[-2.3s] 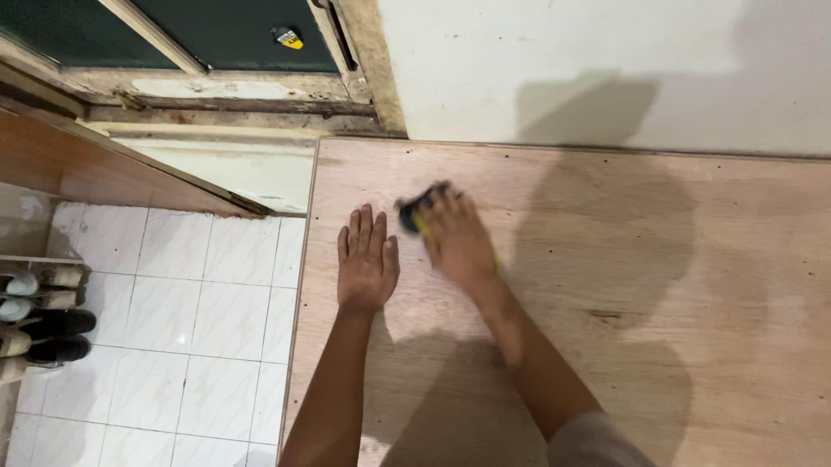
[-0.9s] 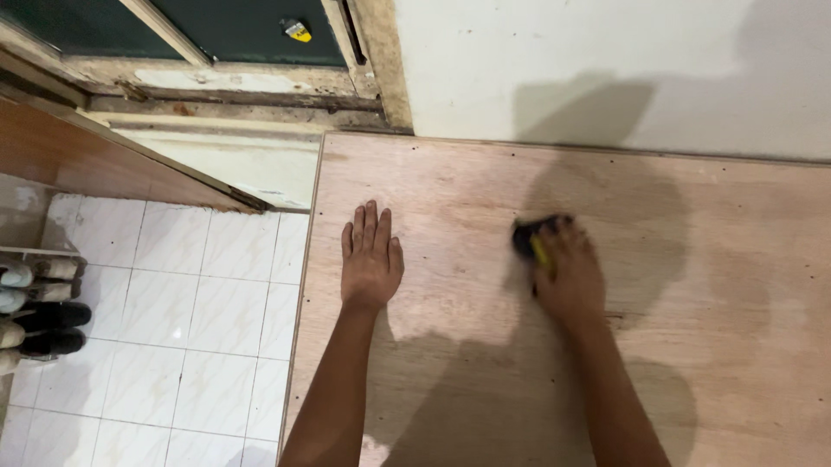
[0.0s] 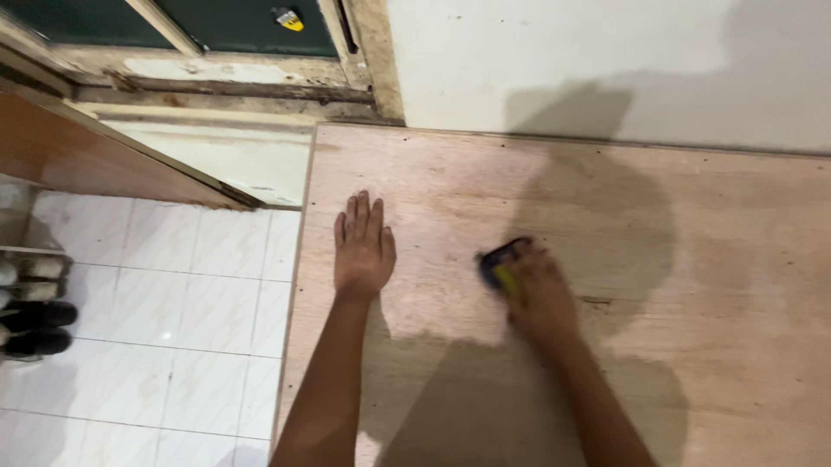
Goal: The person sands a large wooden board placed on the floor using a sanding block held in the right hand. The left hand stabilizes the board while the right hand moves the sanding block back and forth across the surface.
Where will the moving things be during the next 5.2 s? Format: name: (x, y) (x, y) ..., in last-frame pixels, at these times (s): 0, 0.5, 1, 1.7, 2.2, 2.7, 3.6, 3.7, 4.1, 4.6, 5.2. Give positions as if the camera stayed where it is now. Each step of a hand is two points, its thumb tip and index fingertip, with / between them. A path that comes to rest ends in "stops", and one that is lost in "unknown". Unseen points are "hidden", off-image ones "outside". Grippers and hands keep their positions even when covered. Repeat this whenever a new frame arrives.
black and yellow sanding block: (510, 266) (454, 217) (544, 316) (440, 392) (518, 298) (434, 433) (409, 425) (429, 440) (558, 381) (414, 416) (542, 358)
left hand: (386, 230)/(375, 200) (389, 229)/(380, 198) (410, 299)/(394, 259) (406, 369)/(392, 326) (401, 389)/(388, 345) (399, 385)/(384, 340) (388, 385)/(383, 341) stops
right hand: (510, 289)/(509, 257) (446, 236)/(455, 205) (529, 339)/(545, 305) (441, 421)/(439, 384) (498, 314)/(520, 281) (432, 457)/(431, 423) (400, 450)/(398, 413) (425, 465)/(424, 429) (535, 394)/(562, 363) (402, 440)/(402, 404) (518, 365)/(546, 342)

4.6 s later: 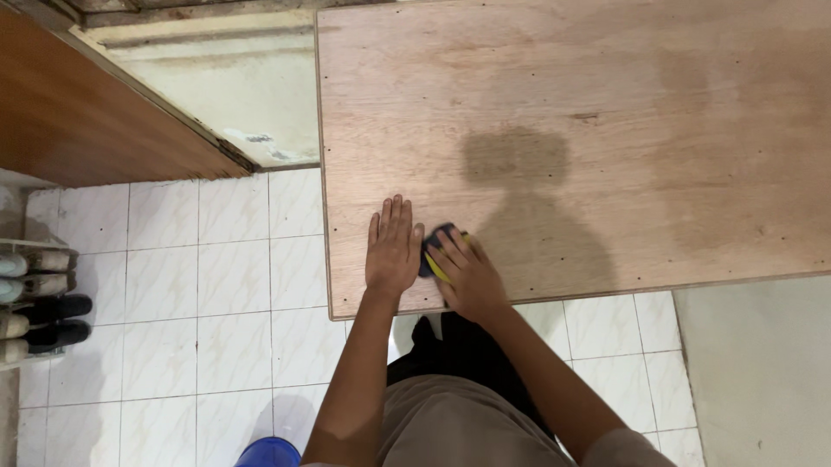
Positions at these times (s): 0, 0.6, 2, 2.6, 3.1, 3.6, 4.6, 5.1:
black and yellow sanding block: (444, 253) (538, 181) (446, 265) (481, 169) (483, 234) (462, 135) (480, 97) (443, 162)
left hand: (418, 228)/(405, 201) (419, 233)/(403, 203) (415, 227)/(400, 200) (419, 232)/(402, 203) (423, 228)/(402, 198) (420, 215)/(395, 186) (403, 114)/(380, 89) (397, 112)/(381, 87)
right hand: (439, 277)/(431, 246) (521, 195)/(538, 168) (449, 290)/(440, 262) (471, 188)/(478, 157) (483, 254)/(476, 230) (452, 155)/(460, 125) (469, 117)/(478, 85) (452, 181)/(440, 153)

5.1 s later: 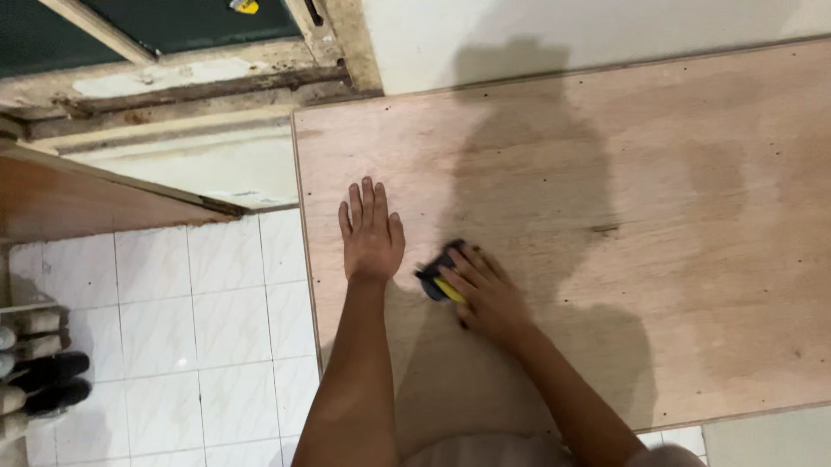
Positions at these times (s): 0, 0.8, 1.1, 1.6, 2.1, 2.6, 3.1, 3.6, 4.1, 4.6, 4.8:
black and yellow sanding block: (448, 274) (425, 168) (497, 235) (472, 117) (473, 214) (456, 115) (476, 217) (444, 115) (473, 234) (436, 128) (414, 188)
right hand: (458, 297)/(444, 263) (423, 192)/(422, 158) (498, 258)/(491, 225) (454, 139)/(469, 105) (475, 233)/(468, 207) (449, 137)/(454, 105) (476, 239)/(472, 208) (436, 137)/(437, 105) (472, 253)/(468, 224) (425, 154)/(433, 118) (408, 213)/(406, 182)

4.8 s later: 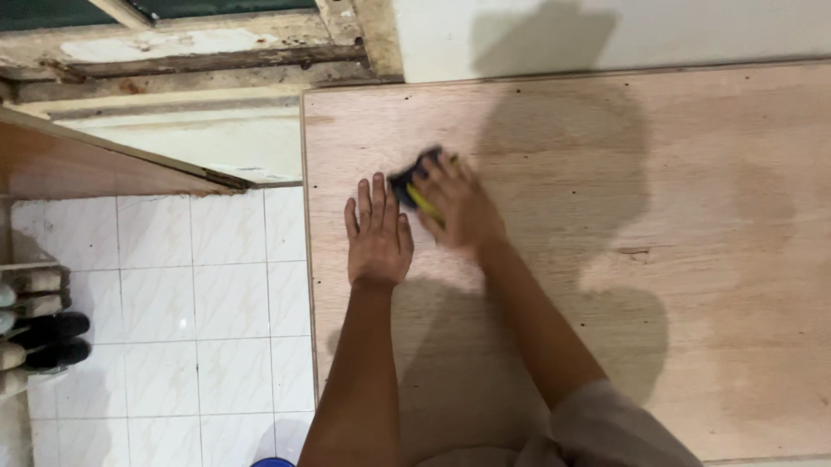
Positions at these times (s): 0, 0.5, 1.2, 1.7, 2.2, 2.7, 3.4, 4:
black and yellow sanding block: (425, 183) (548, 159) (460, 223) (522, 101) (468, 224) (530, 105) (566, 176) (434, 181)
right hand: (415, 211)/(416, 176) (533, 181)/(544, 147) (459, 249)/(459, 214) (500, 119)/(520, 86) (466, 249)/(469, 215) (506, 124)/(529, 94) (549, 197)/(567, 162) (433, 210)/(430, 172)

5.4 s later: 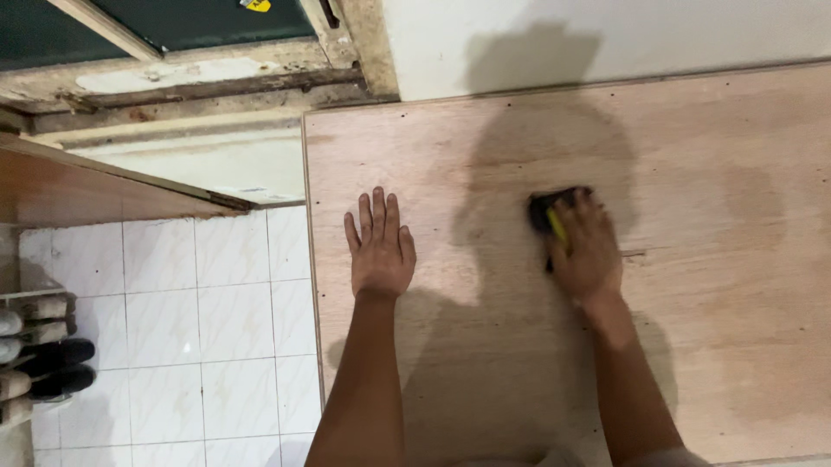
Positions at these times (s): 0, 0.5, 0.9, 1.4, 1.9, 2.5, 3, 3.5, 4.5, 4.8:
black and yellow sanding block: (562, 214) (456, 136) (509, 243) (481, 120) (487, 243) (440, 150) (539, 204) (446, 163) (428, 172) (495, 228)
right hand: (551, 237)/(561, 201) (450, 157)/(454, 121) (501, 264)/(503, 232) (468, 142)/(480, 107) (490, 267)/(482, 233) (441, 174)/(443, 137) (532, 224)/(537, 189) (446, 185)/(445, 152) (432, 199)/(427, 163) (497, 250)/(489, 216)

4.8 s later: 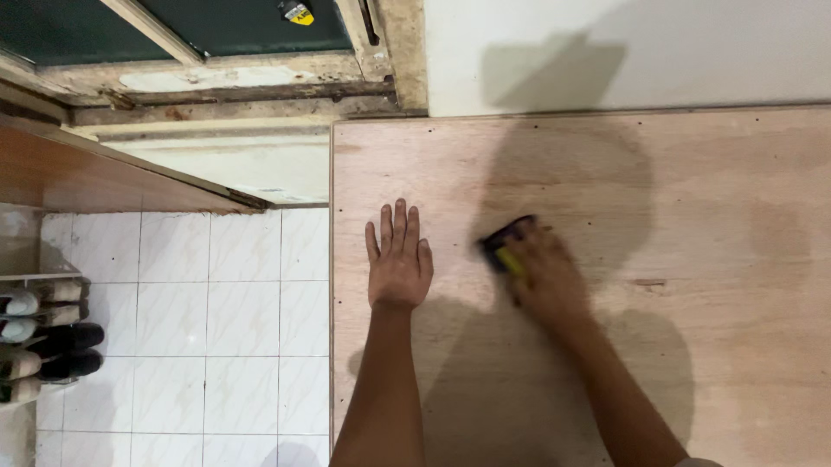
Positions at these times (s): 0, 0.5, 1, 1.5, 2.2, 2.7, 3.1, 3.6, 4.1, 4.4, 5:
black and yellow sanding block: (513, 246) (498, 148) (550, 228) (457, 177) (568, 154) (486, 264) (600, 168) (447, 213) (583, 192) (485, 206) (619, 323)
left hand: (424, 243)/(410, 208) (425, 244)/(411, 208) (424, 241)/(411, 206) (425, 243)/(412, 207) (427, 241)/(413, 207) (427, 241)/(413, 205) (426, 241)/(412, 206) (426, 240)/(412, 209) (424, 236)/(412, 201) (426, 238)/(414, 201) (454, 276)/(428, 229)
right hand: (513, 269)/(508, 234) (485, 174)/(496, 134) (545, 260)/(547, 218) (459, 202)/(461, 166) (550, 175)/(570, 141) (491, 298)/(484, 256) (583, 188)/(600, 153) (447, 240)/(445, 203) (571, 217)/(582, 179) (483, 238)/(486, 199) (606, 349)/(619, 310)

